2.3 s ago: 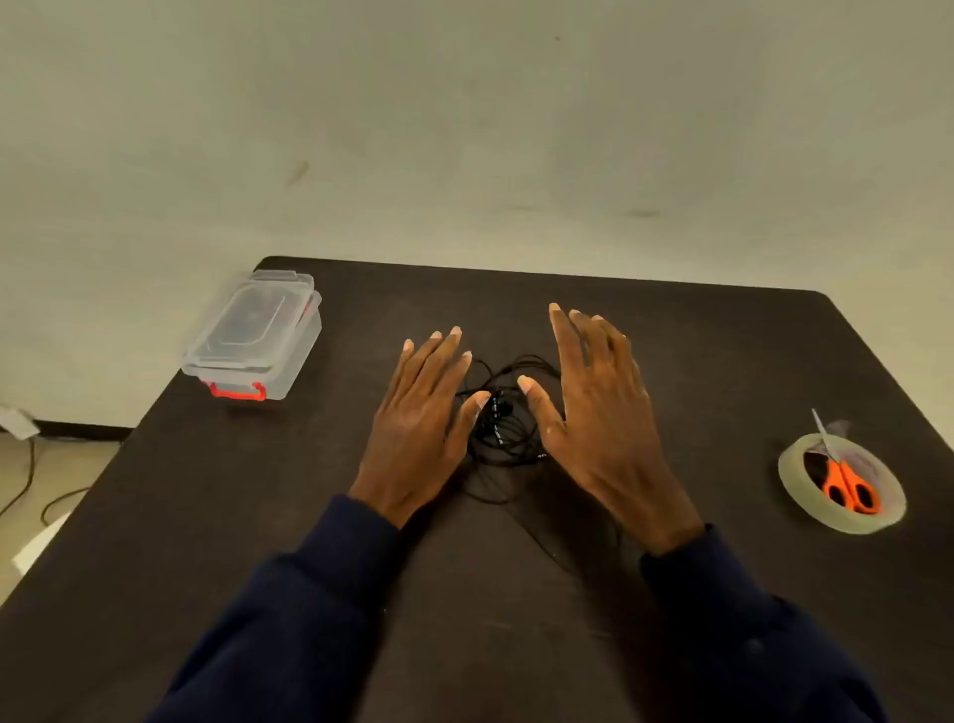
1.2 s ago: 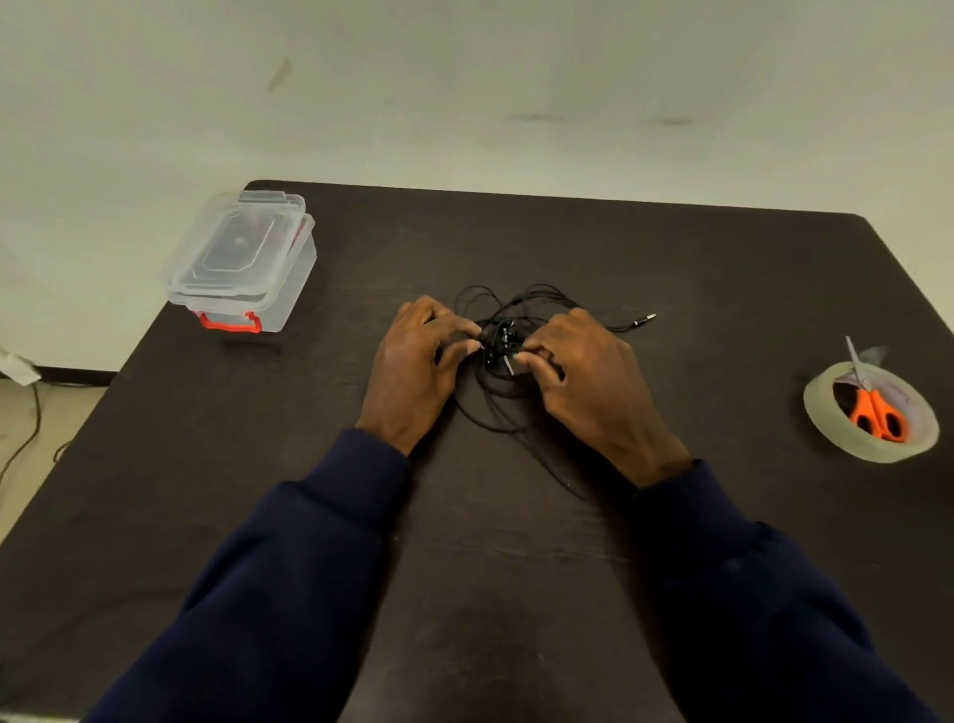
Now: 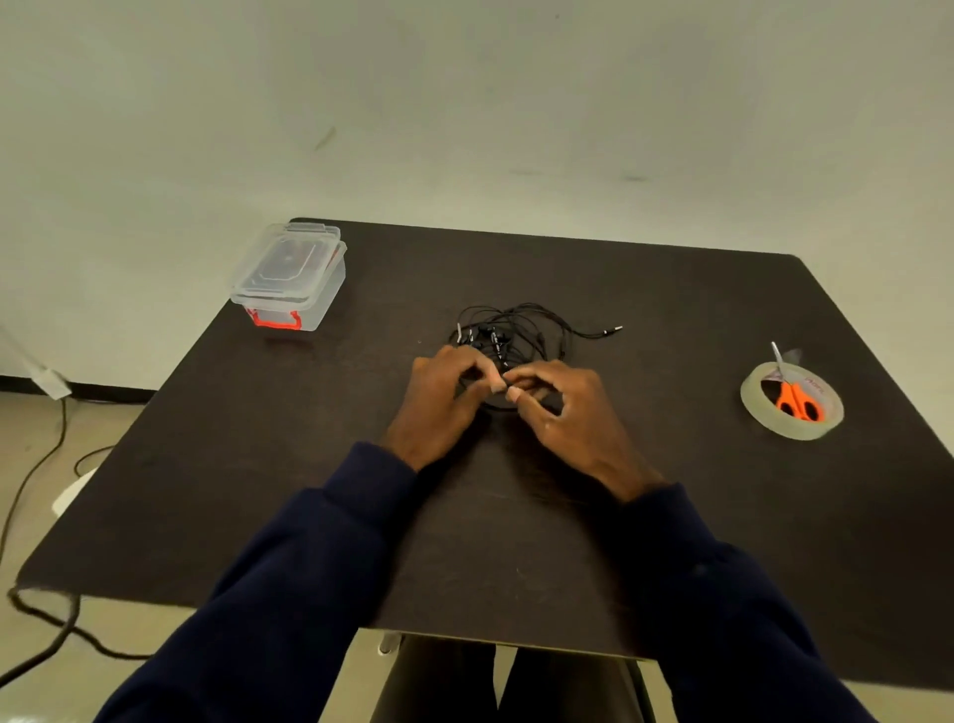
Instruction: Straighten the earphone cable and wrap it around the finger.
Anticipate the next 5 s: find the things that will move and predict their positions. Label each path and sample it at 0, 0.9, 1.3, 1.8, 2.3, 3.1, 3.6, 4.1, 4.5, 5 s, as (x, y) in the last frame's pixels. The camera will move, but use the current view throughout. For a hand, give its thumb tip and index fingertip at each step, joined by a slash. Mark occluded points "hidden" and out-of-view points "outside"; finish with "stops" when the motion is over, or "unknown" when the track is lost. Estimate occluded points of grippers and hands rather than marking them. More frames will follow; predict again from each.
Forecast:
black wired earphones: (499, 376) (494, 354) (483, 367) (488, 330) (506, 356) (523, 380) (512, 402) (492, 408) (467, 406) (424, 397)
left hand: (491, 385)/(496, 385) (502, 368)/(520, 335) (454, 301)/(464, 297) (412, 278)/(418, 267) (438, 345)/(454, 346) (519, 318)/(537, 287) (462, 308)/(481, 325) (398, 418)/(404, 417) (436, 362)/(447, 370) (372, 375)/(385, 325)
right hand: (516, 394)/(507, 379) (510, 300)/(508, 302) (553, 379)/(515, 337) (559, 266)/(554, 266) (546, 258)/(538, 256) (552, 288)/(552, 276) (555, 319)/(518, 314) (511, 349)/(508, 358) (466, 359)/(469, 359) (483, 367)/(486, 380)

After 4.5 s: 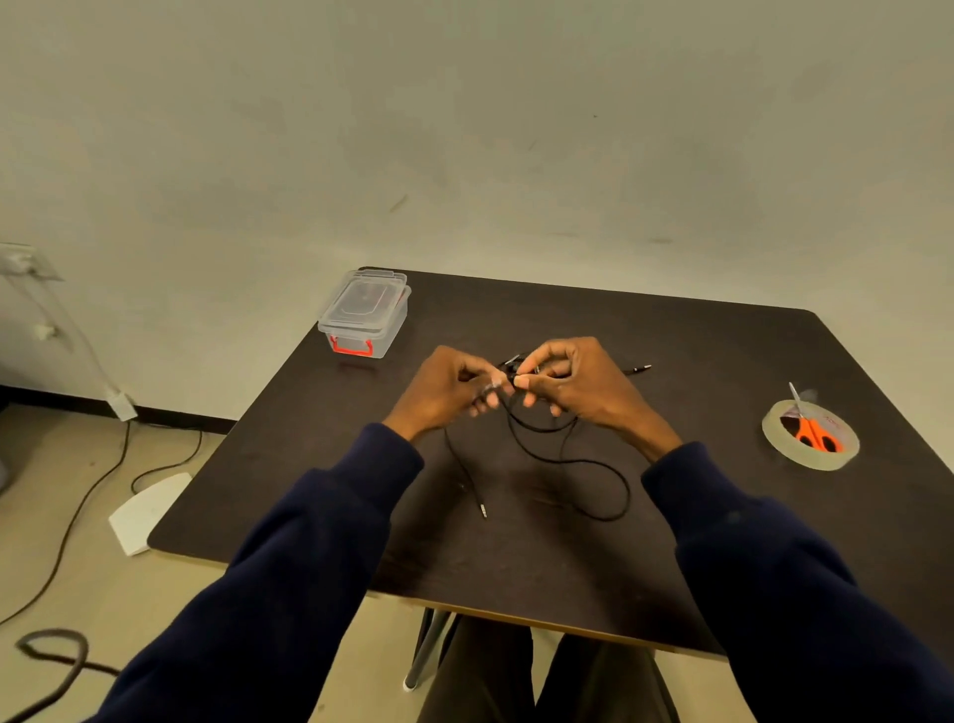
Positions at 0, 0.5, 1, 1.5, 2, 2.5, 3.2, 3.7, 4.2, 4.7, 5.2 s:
black wired earphones: (522, 417) (488, 407) (459, 395) (458, 414) (448, 398) (461, 403) (470, 407) (462, 420) (447, 423) (424, 430) (439, 432)
left hand: (495, 381)/(503, 389) (441, 391)/(452, 350) (413, 362)/(422, 373) (436, 396)/(456, 347) (389, 348)/(406, 363) (461, 377)/(465, 332) (453, 330)/(464, 329) (441, 371)/(451, 323) (400, 364)/(409, 383) (375, 408)/(383, 413) (399, 430)/(396, 393)
right hand: (521, 379)/(523, 379) (536, 385)/(537, 397) (552, 384)/(558, 406) (514, 370)/(512, 377) (565, 368)/(563, 379) (544, 326)/(541, 327) (542, 337)/(543, 341) (504, 337)/(504, 335) (493, 384)/(499, 392) (452, 400)/(455, 402) (489, 477)/(470, 478)

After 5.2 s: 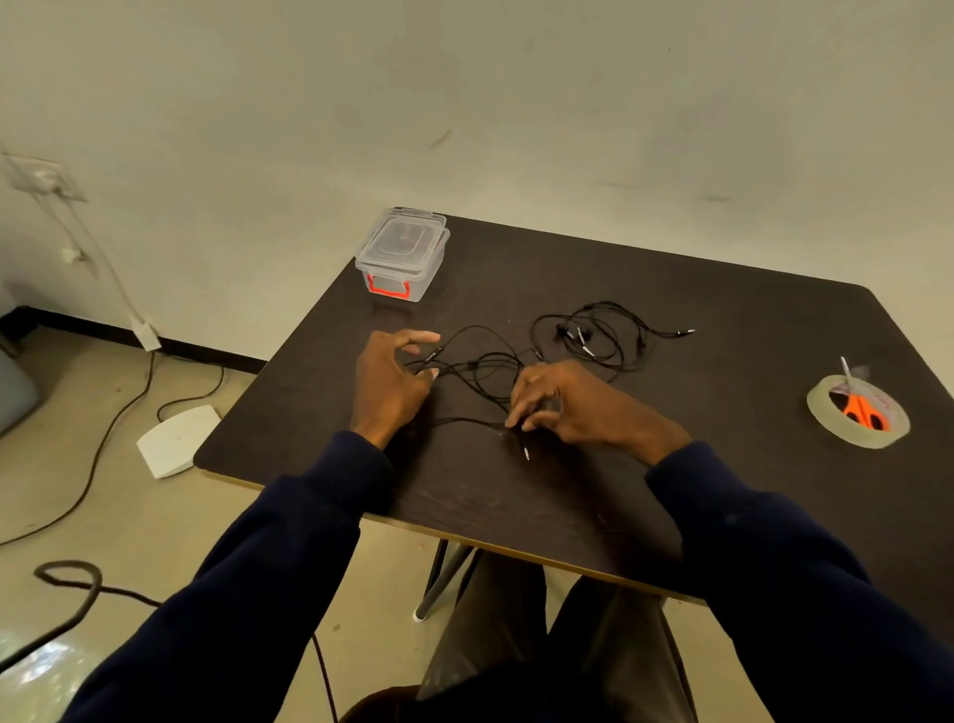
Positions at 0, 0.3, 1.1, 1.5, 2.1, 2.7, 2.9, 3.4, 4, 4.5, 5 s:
black wired earphones: (480, 379) (481, 378) (532, 393) (549, 395) (555, 393) (543, 377) (529, 382) (555, 381) (573, 378) (561, 355) (576, 367)
left hand: (438, 373)/(438, 336) (437, 388)/(442, 346) (557, 335)/(569, 351) (582, 332)/(619, 358) (599, 313)/(639, 330) (558, 274)/(580, 247) (545, 274)/(557, 245) (556, 326)/(601, 341) (611, 281)/(659, 284) (550, 276)/(573, 270) (560, 297)/(595, 306)
right hand: (528, 427)/(510, 426) (522, 438)/(514, 434) (616, 339)/(611, 341) (597, 326)/(584, 320) (597, 323)/(581, 307) (554, 379)/(534, 369) (570, 385)/(555, 380) (604, 300)/(600, 296) (602, 304)/(597, 314) (574, 345)/(567, 351) (594, 289)/(581, 294)

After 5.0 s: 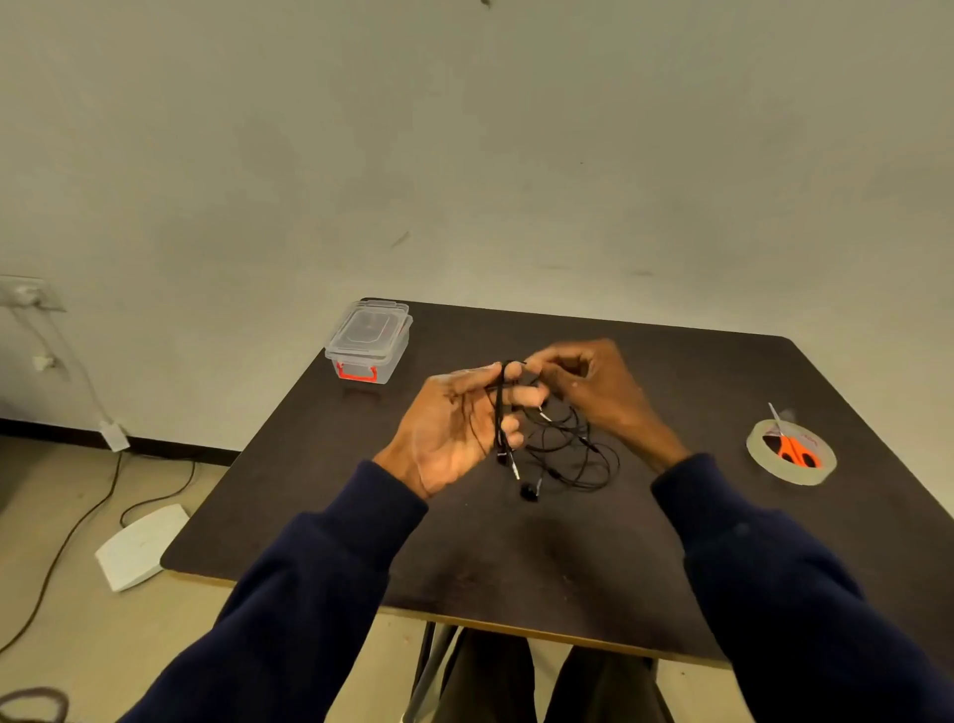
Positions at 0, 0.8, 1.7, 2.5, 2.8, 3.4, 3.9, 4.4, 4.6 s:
black wired earphones: (522, 435) (496, 436) (520, 433) (529, 400) (520, 406) (541, 422) (516, 414) (535, 427) (536, 441)
left hand: (501, 375)/(528, 381) (495, 405)/(529, 438) (514, 377)/(536, 410) (527, 345)/(550, 331) (521, 373)/(545, 369) (533, 371)/(552, 388) (521, 366)/(539, 359) (527, 386)/(566, 428) (544, 417)/(566, 441)
right hand: (532, 365)/(522, 369) (525, 381)/(519, 385) (530, 396)/(525, 399) (522, 420)/(517, 456) (537, 435)/(537, 455) (543, 388)/(532, 396) (529, 443)/(521, 459) (549, 409)/(544, 405) (551, 399)/(544, 400)

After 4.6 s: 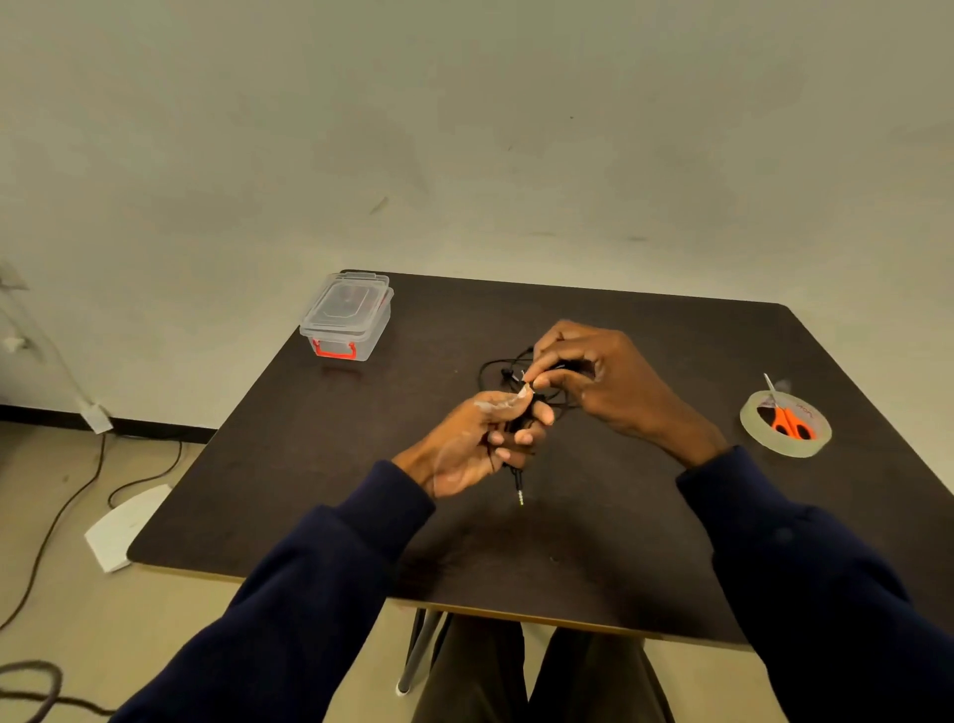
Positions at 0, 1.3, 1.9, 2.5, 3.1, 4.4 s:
black wired earphones: (520, 420) (517, 423) (532, 428) (530, 433) (540, 436) (543, 445)
left hand: (528, 395)/(551, 420) (518, 392)/(529, 422) (524, 391)/(524, 413) (523, 389)/(529, 408) (536, 394)/(550, 421) (538, 396)/(548, 423)
right hand: (536, 376)/(528, 377) (534, 402)/(525, 402) (551, 397)/(538, 387) (534, 421)/(524, 402) (557, 428)/(547, 404) (583, 436)/(568, 412)

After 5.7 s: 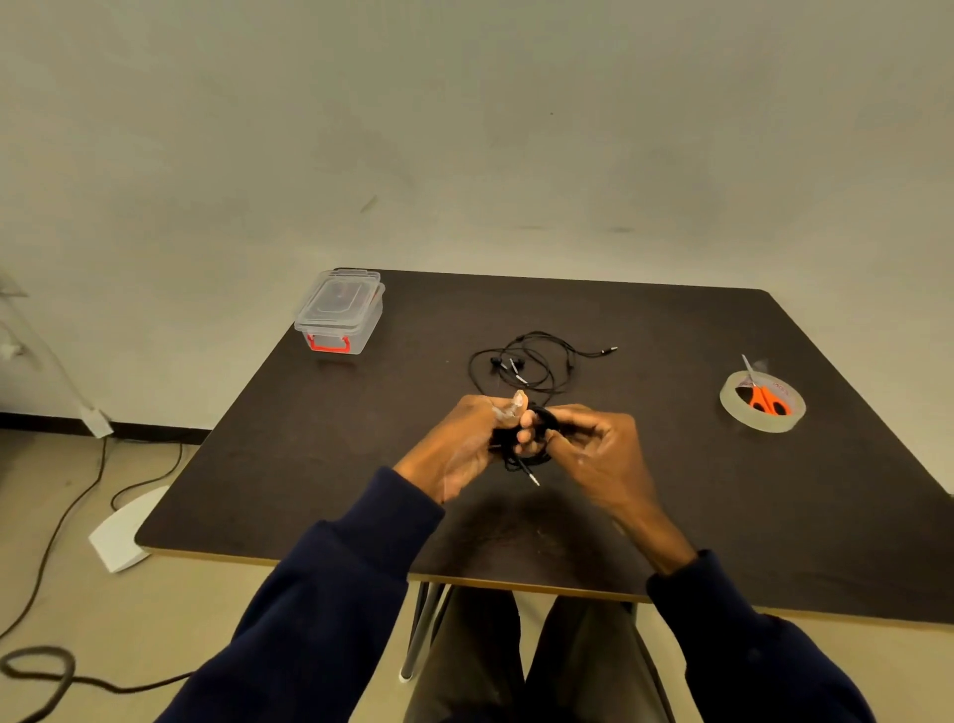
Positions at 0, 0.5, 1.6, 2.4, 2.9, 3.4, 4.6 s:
left hand: (524, 400)/(533, 431) (518, 389)/(528, 431) (524, 400)/(533, 439) (519, 410)/(528, 439) (525, 411)/(533, 442) (512, 410)/(526, 424) (497, 393)/(517, 423)
right hand: (544, 431)/(532, 411) (550, 422)/(542, 406) (551, 462)/(538, 424) (550, 428)/(544, 414) (574, 420)/(558, 416) (571, 419)/(551, 416) (559, 389)/(546, 374)

